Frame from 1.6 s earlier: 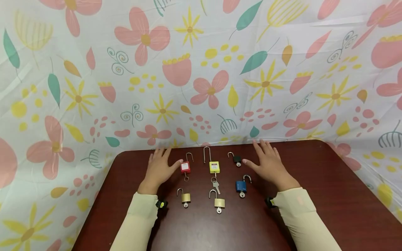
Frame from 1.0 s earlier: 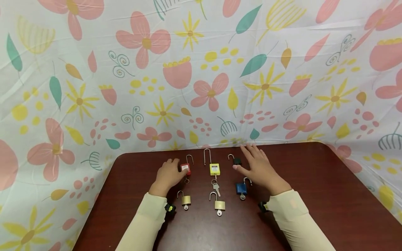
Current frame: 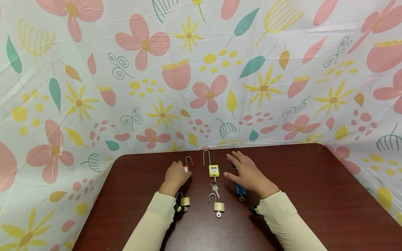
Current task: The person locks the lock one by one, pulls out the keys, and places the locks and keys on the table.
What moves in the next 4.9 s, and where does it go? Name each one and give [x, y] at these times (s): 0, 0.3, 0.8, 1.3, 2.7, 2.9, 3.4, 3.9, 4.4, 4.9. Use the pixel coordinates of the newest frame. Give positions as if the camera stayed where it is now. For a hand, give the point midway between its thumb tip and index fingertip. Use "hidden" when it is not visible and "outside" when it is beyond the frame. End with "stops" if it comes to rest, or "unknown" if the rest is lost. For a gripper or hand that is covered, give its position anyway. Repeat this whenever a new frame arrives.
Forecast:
red padlock: [187, 169] [188, 168] [196, 168] [206, 173] [214, 176] [214, 176] [213, 175] [208, 168] [203, 163] [202, 162]
single silver key on a ring: hidden hidden hidden hidden [214, 189] [214, 188] [212, 187] [209, 181] [204, 177] [204, 174]
left hand: [192, 168] [194, 169] [204, 168] [215, 174] [220, 171] [220, 171] [219, 170] [213, 163] [207, 160] [206, 159]
right hand: [233, 164] [231, 165] [223, 162] [220, 158] [225, 155] [224, 155] [222, 158] [217, 161] [208, 179] [207, 178]

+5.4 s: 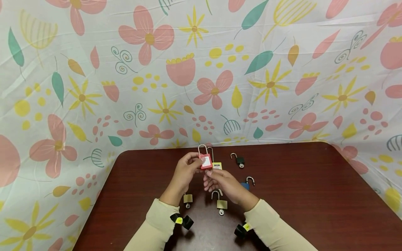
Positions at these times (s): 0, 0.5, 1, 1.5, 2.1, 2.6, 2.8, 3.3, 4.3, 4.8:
red padlock: [205, 160] [205, 161] [205, 161] [205, 161] [200, 157] [191, 155] [185, 155] [173, 161] [158, 177] [158, 181]
single silver key on a ring: [207, 172] [207, 173] [207, 172] [207, 173] [206, 173] [213, 165] [221, 162] [240, 162] [273, 176] [274, 177]
left hand: [209, 158] [209, 157] [209, 157] [209, 157] [203, 152] [194, 151] [188, 151] [177, 156] [163, 171] [163, 176]
right hand: [212, 177] [212, 176] [211, 175] [212, 176] [211, 179] [220, 169] [227, 165] [247, 164] [281, 174] [283, 177]

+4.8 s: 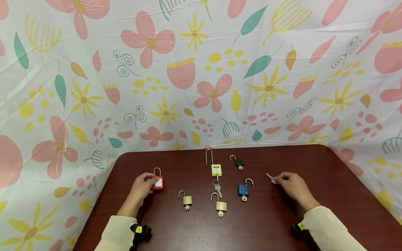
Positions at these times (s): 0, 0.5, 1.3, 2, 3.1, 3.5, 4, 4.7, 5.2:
left hand: [163, 178] [162, 179] [160, 179] [159, 180] [159, 180] [158, 178] [166, 170] [199, 163] [207, 159]
right hand: [282, 179] [283, 181] [259, 170] [225, 167] [220, 167] [221, 167] [221, 165] [218, 168] [219, 171]

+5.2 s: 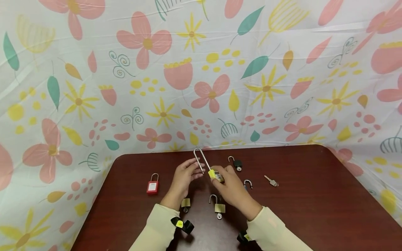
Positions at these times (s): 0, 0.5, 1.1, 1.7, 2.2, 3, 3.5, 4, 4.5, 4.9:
bunch of silver keys: hidden [218, 190] [218, 195] [219, 196] [221, 194] [220, 189] [217, 187] [214, 182] stops
right hand: [218, 173] [218, 173] [215, 177] [216, 177] [220, 173] [220, 173] [221, 182] stops

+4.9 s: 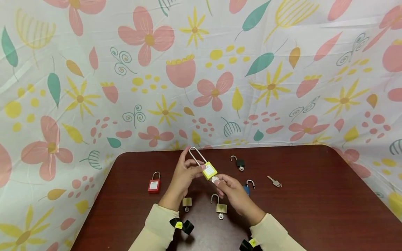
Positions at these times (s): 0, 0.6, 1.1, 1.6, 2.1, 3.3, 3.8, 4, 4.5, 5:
yellow long-shackle padlock: [209, 171] [204, 166] [196, 163] [178, 165] [158, 177] [136, 200] stops
bunch of silver keys: [216, 181] [215, 180] [220, 178] [236, 174] [255, 181] [274, 200] [269, 196] [268, 197] [268, 199] [273, 202]
left hand: [203, 156] [198, 154] [188, 151] [178, 154] [161, 166] [141, 188] [141, 190] stops
right hand: [220, 182] [219, 180] [224, 177] [238, 171] [258, 175] [275, 194] [275, 196] [274, 196] [273, 195] [258, 175]

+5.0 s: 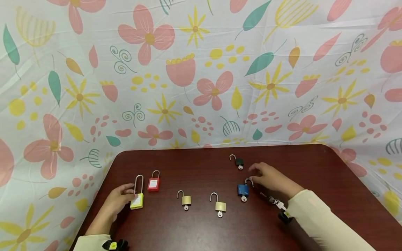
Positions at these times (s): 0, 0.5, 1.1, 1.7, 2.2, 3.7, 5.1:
small black padlock with key: [239, 162] [239, 162] [238, 161] [240, 161] [240, 160] [219, 181] [208, 181]
left hand: [142, 190] [143, 191] [142, 190] [138, 185] [144, 175] [214, 171] [212, 169]
right hand: [256, 174] [247, 161] [242, 162] [244, 163] [244, 163] [221, 183] [217, 178]

